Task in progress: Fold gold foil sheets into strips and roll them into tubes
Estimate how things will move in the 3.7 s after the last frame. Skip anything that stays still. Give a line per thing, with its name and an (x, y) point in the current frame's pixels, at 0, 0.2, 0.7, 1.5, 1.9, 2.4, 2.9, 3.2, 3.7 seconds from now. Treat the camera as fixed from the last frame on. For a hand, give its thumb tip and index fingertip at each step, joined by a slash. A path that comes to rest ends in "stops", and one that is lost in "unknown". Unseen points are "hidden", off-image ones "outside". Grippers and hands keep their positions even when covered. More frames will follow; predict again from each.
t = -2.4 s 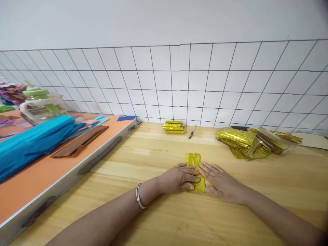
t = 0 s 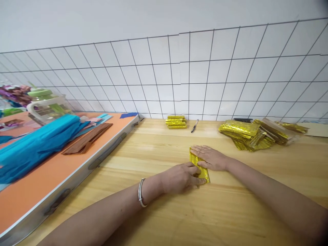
left hand: (198, 187)/(208, 182) (200, 196)/(208, 184) (199, 195)/(207, 181) (194, 181)/(197, 182) (193, 178)/(197, 178) (195, 177)/(197, 178) (193, 173)/(193, 176) (193, 173)/(193, 175) (192, 172)/(195, 172)
right hand: (199, 164)/(192, 151) (200, 166)/(192, 151) (210, 189)/(201, 169) (210, 188)/(204, 174) (209, 182)/(204, 174) (209, 178)/(206, 177) (208, 175)/(208, 177) (208, 174)/(208, 175) (209, 173)/(206, 169)

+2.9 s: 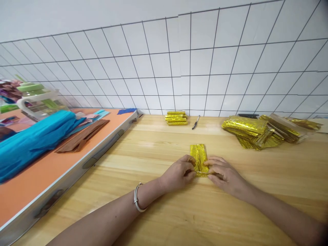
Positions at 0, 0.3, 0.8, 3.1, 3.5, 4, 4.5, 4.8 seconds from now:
gold foil sheet: (199, 160) (199, 160) (200, 160) (209, 188) (212, 190) (206, 175) stops
left hand: (194, 174)/(194, 177) (194, 174)/(194, 176) (192, 173)/(196, 173) (193, 173)/(198, 172) (193, 176)/(197, 175) (193, 169)/(198, 163) (204, 189)/(199, 162) (204, 202)/(200, 163)
right hand: (211, 176)/(210, 178) (210, 176)/(210, 177) (211, 174)/(208, 169) unknown

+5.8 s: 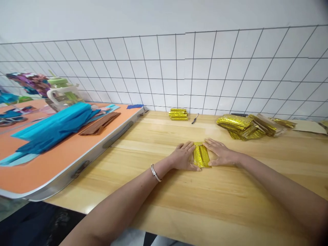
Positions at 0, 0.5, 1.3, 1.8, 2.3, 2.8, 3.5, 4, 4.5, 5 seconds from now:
gold foil sheet: (201, 155) (201, 155) (201, 153) (201, 151) (202, 151) (202, 151) (203, 150) (203, 151) (202, 151) (198, 150)
left hand: (200, 173)/(197, 147) (199, 171)/(197, 146) (200, 167)/(199, 168) (197, 161)/(196, 164) (197, 156)/(192, 162) (197, 158)/(192, 162) (201, 166)/(203, 165) (202, 169)/(207, 163) (202, 169)/(208, 163) (199, 163)/(201, 160)
right hand: (211, 165)/(204, 144) (217, 167)/(206, 164) (215, 165)/(208, 165) (211, 162)/(208, 163) (210, 160)/(211, 164) (210, 160)/(213, 164) (209, 161)/(213, 163) (212, 158)/(212, 162) (210, 160)/(213, 164) (210, 165)/(210, 163)

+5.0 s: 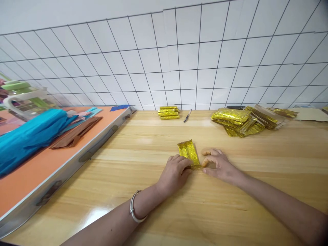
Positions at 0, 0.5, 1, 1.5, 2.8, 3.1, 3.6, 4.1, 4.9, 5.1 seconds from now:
gold foil sheet: (189, 154) (190, 157) (189, 156) (189, 156) (191, 156) stops
left hand: (191, 170)/(194, 166) (192, 173)/(196, 173) (185, 167)/(187, 168) (183, 167)/(183, 167) (194, 173)/(197, 169) (196, 173)/(197, 171) (201, 181)/(203, 180) (198, 174)/(197, 178) (196, 174)/(196, 174) (196, 174)/(197, 173)

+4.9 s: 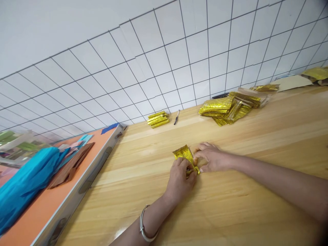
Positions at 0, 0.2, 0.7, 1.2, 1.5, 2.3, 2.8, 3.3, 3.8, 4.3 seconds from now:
gold foil sheet: (186, 158) (186, 158) (185, 157) (185, 160) (184, 161) (183, 163) (183, 165) (182, 163) (183, 164) (181, 166)
left hand: (193, 172)/(193, 172) (193, 172)/(193, 171) (193, 172)/(193, 171) (186, 178)/(185, 169) (178, 180)/(176, 176) (182, 178)/(179, 183) (181, 181)/(179, 182) (188, 187)/(194, 180) (188, 199)/(193, 189) (186, 200)/(194, 187)
right hand: (202, 171)/(196, 164) (203, 169)/(197, 165) (200, 171)/(196, 165) (201, 170)/(193, 166) (200, 169)/(193, 165) (199, 169)/(193, 165) (198, 170)/(194, 165) (198, 170)/(194, 164) (199, 170)/(194, 163) (198, 166)/(187, 158)

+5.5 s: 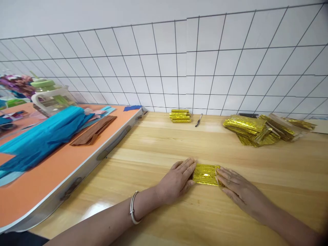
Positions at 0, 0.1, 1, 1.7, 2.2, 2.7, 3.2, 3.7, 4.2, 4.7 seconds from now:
left hand: (194, 183)/(199, 165) (195, 186)/(201, 168) (194, 182)/(200, 169) (196, 180)/(199, 170) (194, 179)/(198, 178) (194, 180)/(198, 180) (195, 183)/(198, 183) (194, 182)/(199, 182) (194, 184)/(197, 184) (191, 178)/(193, 179)
right hand: (225, 191)/(215, 178) (226, 191)/(216, 178) (221, 183)/(214, 170) (223, 182)/(214, 166) (223, 183)/(215, 169) (225, 184)/(216, 169) (227, 186)/(216, 177) (234, 186)/(220, 178) (233, 186)/(220, 182) (228, 186)/(220, 179)

